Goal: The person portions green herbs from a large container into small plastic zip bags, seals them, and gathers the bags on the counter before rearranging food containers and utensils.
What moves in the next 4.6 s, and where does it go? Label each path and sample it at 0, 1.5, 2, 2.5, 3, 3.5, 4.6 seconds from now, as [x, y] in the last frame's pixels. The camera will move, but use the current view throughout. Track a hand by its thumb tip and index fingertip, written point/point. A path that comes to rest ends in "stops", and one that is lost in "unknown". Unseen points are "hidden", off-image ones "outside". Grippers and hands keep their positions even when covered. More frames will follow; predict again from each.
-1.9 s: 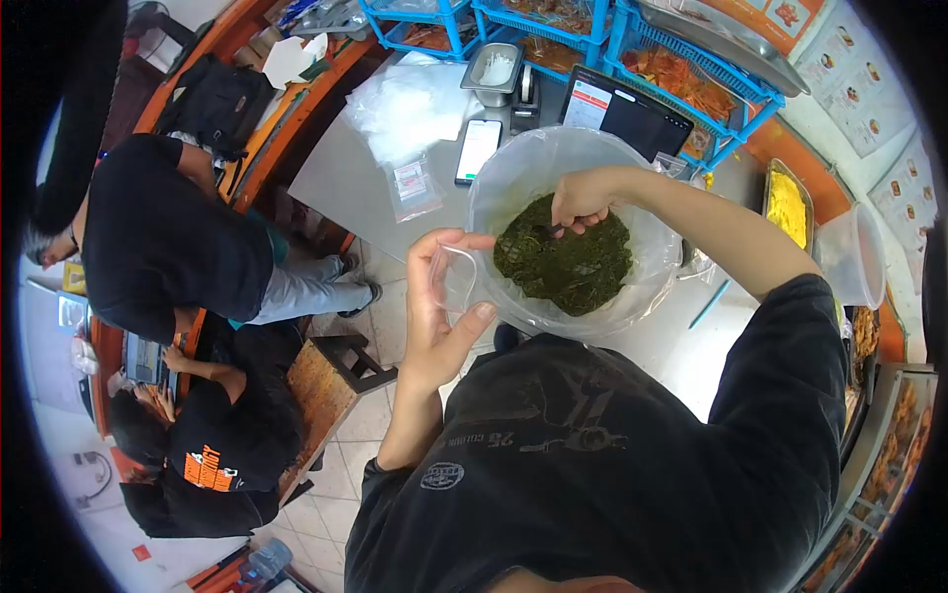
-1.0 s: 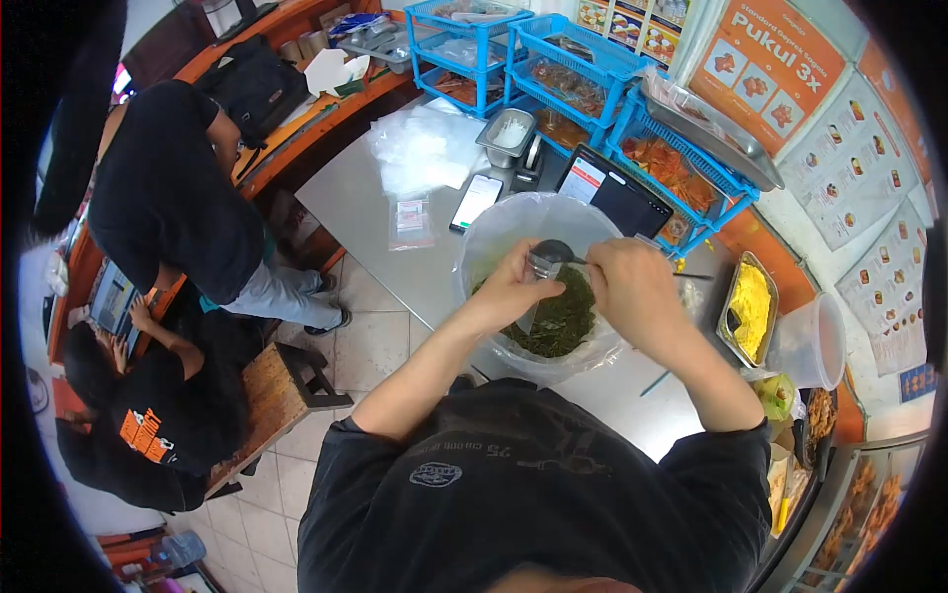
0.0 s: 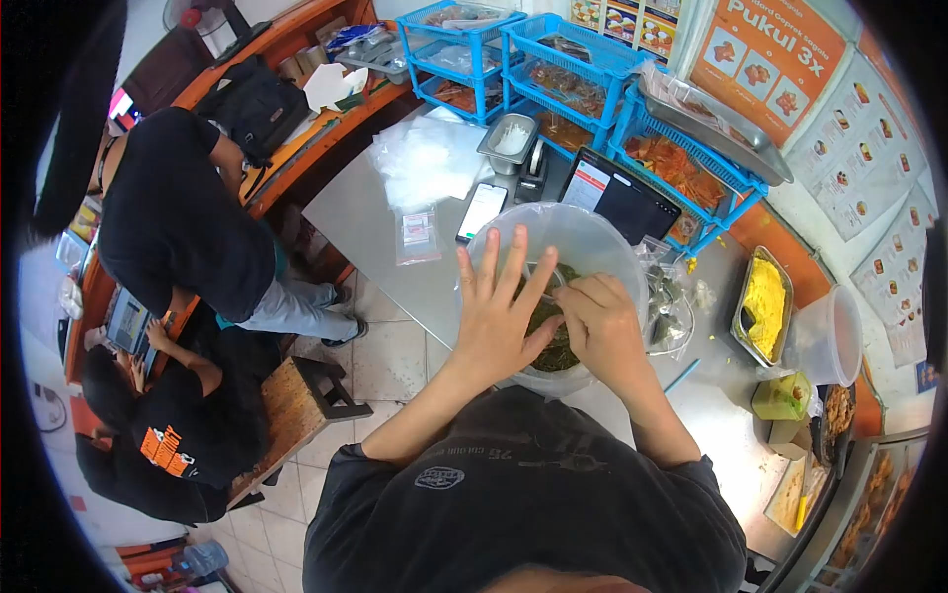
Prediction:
small clear zip bag: [551, 294] [514, 287] [653, 284] hidden hidden hidden hidden
small clear zip bag: hidden hidden [409, 230] [421, 214] [541, 286] [564, 271] [555, 314]
left hand: [554, 321]/[553, 254] [494, 266]/[497, 267] [419, 228]/[416, 222] [417, 211]/[417, 211] [507, 274]/[510, 256] [443, 221]/[456, 217] [549, 309]/[529, 301]
right hand: [569, 306]/[564, 297] [628, 314]/[632, 306] [680, 269]/[686, 250] [660, 276]/[657, 272] [549, 295]/[551, 294] [595, 277]/[590, 284] [566, 333]/[564, 333]

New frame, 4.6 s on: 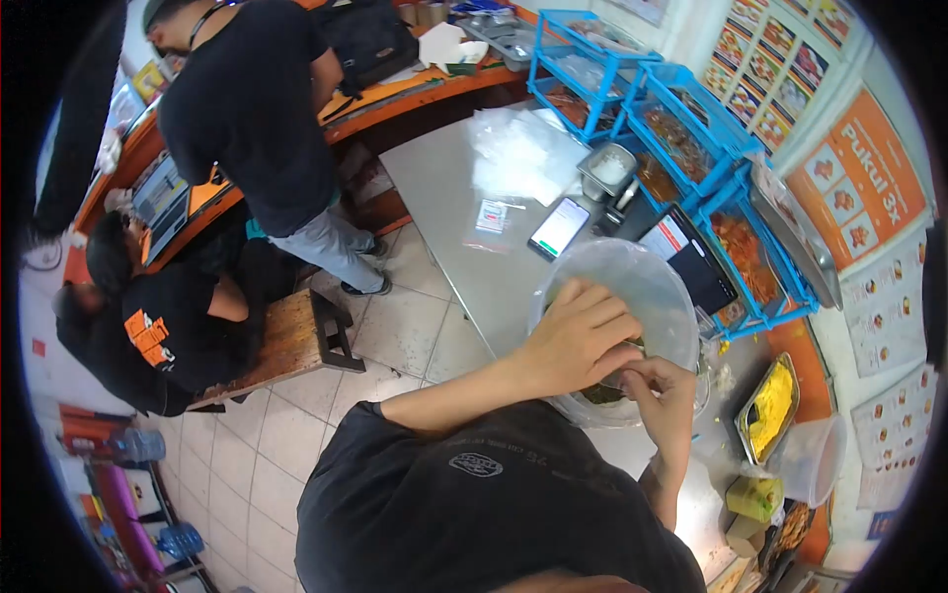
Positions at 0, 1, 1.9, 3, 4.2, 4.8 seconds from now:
black spoon: hidden hidden hidden [636, 303] [598, 324] [626, 314]
small clear zip bag: [634, 356] [621, 364] [621, 324] [547, 293] [542, 298] [572, 271]
left hand: [638, 352]/[626, 338] [590, 370]/[592, 342] [620, 340]/[625, 286] [558, 317]/[566, 276] [555, 321]/[563, 281] [594, 303]/[592, 248]
right hand: [629, 375]/[628, 374] [645, 372]/[646, 385] [648, 353]/[654, 344] [601, 318]/[601, 321] [575, 328]/[583, 339] [643, 314]/[633, 314]

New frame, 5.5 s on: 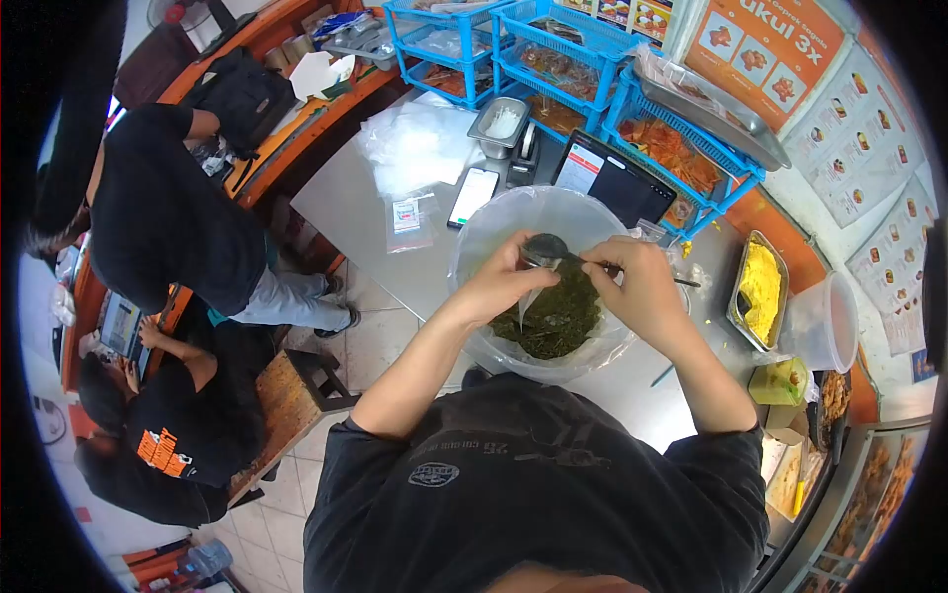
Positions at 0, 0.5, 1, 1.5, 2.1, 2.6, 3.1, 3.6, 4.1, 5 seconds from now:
small clear zip bag: [532, 282] [526, 266] [544, 284] [541, 287] [553, 304] [603, 277] [638, 254] hidden hidden hidden
small clear zip bag: hidden hidden hidden hidden hidden hidden [408, 215] [506, 224] [548, 299] [553, 336]
left hand: [553, 278]/[555, 244] [542, 284]/[523, 231] [547, 304]/[550, 235] [522, 261]/[522, 251] [544, 284]/[549, 277] [462, 178]/[466, 169] [429, 198]/[425, 199] [512, 206]/[496, 196] [549, 299]/[562, 277] [543, 336]/[531, 334]
right hand: [595, 269]/[590, 260] [578, 280]/[574, 266] [567, 287]/[563, 279] [568, 284]/[569, 276] [563, 293]/[562, 291] [632, 267]/[631, 262] [653, 242]/[653, 236] [607, 253]/[604, 244] [563, 312]/[561, 303] [552, 323]/[560, 331]

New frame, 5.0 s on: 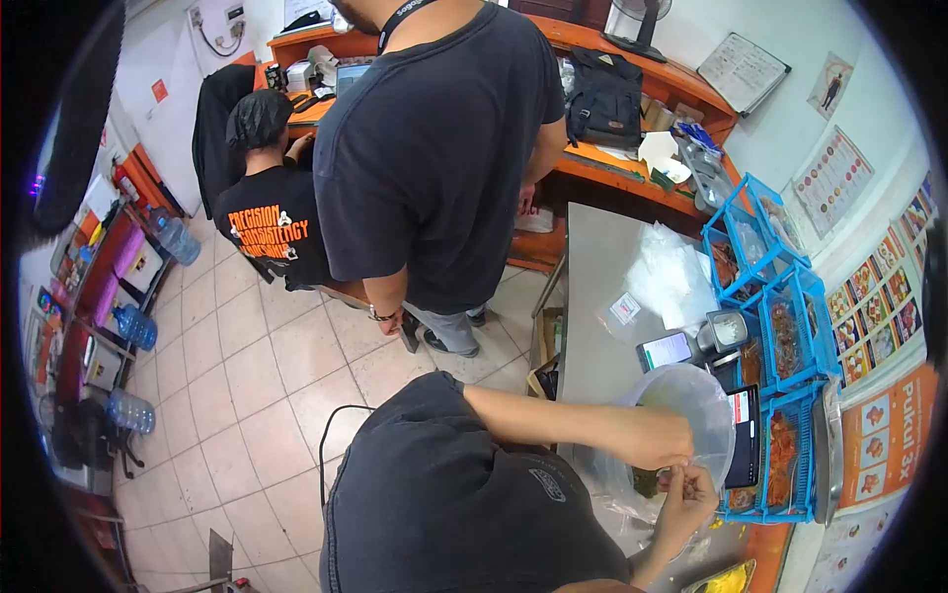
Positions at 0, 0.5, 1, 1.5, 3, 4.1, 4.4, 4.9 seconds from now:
black spoon: hidden hidden hidden [699, 422] [661, 424] [734, 449] stops
small clear zip bag: [674, 471] [692, 455] [694, 462] [683, 368] [657, 379] [691, 401] [684, 431] [687, 424]
left hand: [679, 465]/[667, 458] [667, 456]/[691, 427] [683, 468]/[708, 435] [685, 399]/[698, 350] [658, 400]/[672, 375] [689, 421]/[707, 398] [694, 444]/[704, 427] [682, 443]/[701, 414]
right hand: [680, 465]/[675, 474] [697, 472]/[694, 494] [689, 470]/[695, 465] [745, 424]/[751, 424] [650, 422]/[649, 419] [738, 459]/[730, 459] [741, 457]/[738, 455] [731, 473]/[733, 463]

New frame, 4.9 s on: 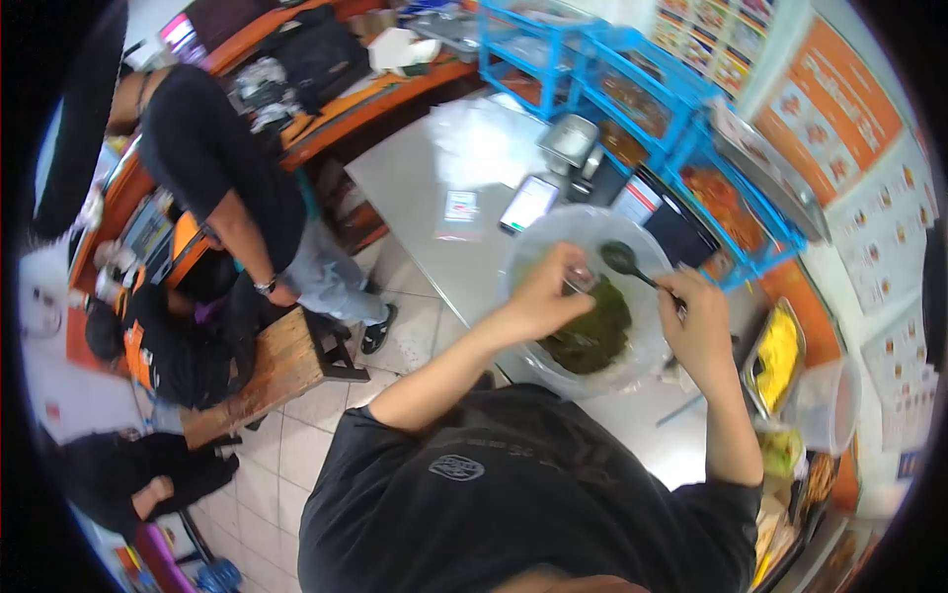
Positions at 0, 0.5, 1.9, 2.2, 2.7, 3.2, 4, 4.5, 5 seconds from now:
black spoon: [641, 276] [625, 329] [625, 329] [625, 329] [625, 329] [625, 329] [625, 329] hidden hidden
small clear zip bag: [576, 282] [600, 296] [603, 310] [608, 309] [619, 320] [627, 305] [705, 336] hidden hidden
small clear zip bag: hidden hidden hidden hidden hidden hidden [461, 208] [619, 289] [589, 320]
left hand: [588, 303]/[584, 259] [584, 308]/[580, 252] [581, 294]/[585, 291] [588, 303]/[591, 301] [598, 327]/[596, 326] [593, 290]/[594, 280] [467, 221]/[465, 209] [587, 300]/[605, 274] [581, 313]/[596, 275]
right hand: [665, 297]/[659, 285] [619, 314]/[615, 303] [629, 309]/[628, 314] [629, 311]/[628, 317] [614, 325]/[619, 329] [625, 332]/[628, 323] [736, 313]/[748, 314] [640, 303]/[644, 283] [597, 328]/[615, 298]

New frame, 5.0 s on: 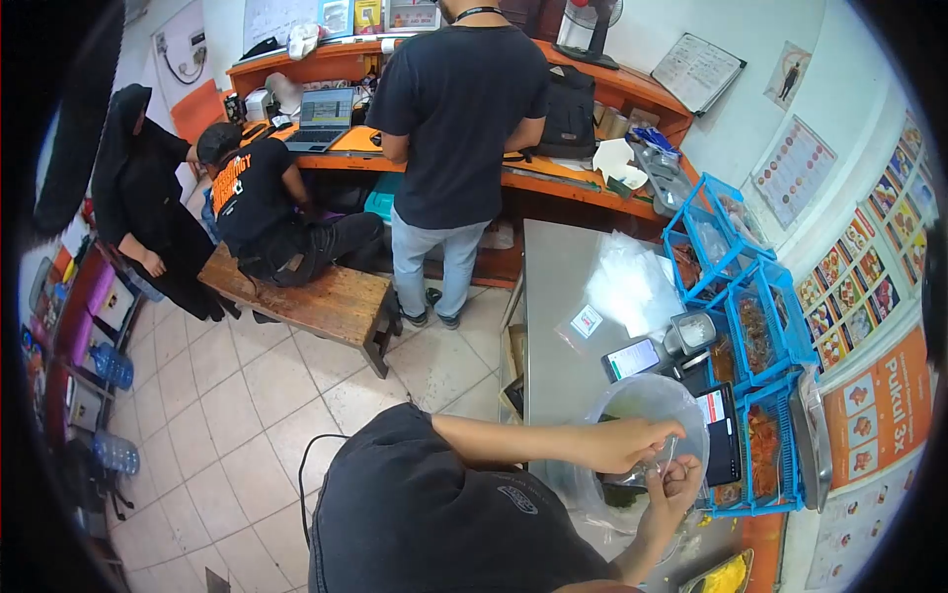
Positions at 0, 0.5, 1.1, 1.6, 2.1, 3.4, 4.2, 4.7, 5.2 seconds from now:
black spoon: hidden hidden hidden hidden hidden [636, 479] [648, 426] [633, 442] [689, 451]
small clear zip bag: [652, 463] [647, 471] [646, 479] [648, 480] [654, 480] [626, 357] [623, 385] [622, 380] [653, 404]
left hand: [651, 454]/[680, 436] [653, 461]/[649, 456] [649, 484]/[626, 474] [642, 480]/[629, 478] [629, 490]/[667, 454] [632, 382]/[637, 338] [622, 403]/[632, 380] [619, 401]/[635, 370] [646, 424]/[668, 400]
right hand: [653, 471]/[677, 459] [653, 472]/[651, 477] [639, 480]/[639, 487] [647, 482]/[642, 488] [657, 485]/[652, 502] [632, 492]/[632, 482] [611, 426]/[611, 429] [608, 450]/[599, 448] [687, 458]/[677, 459]

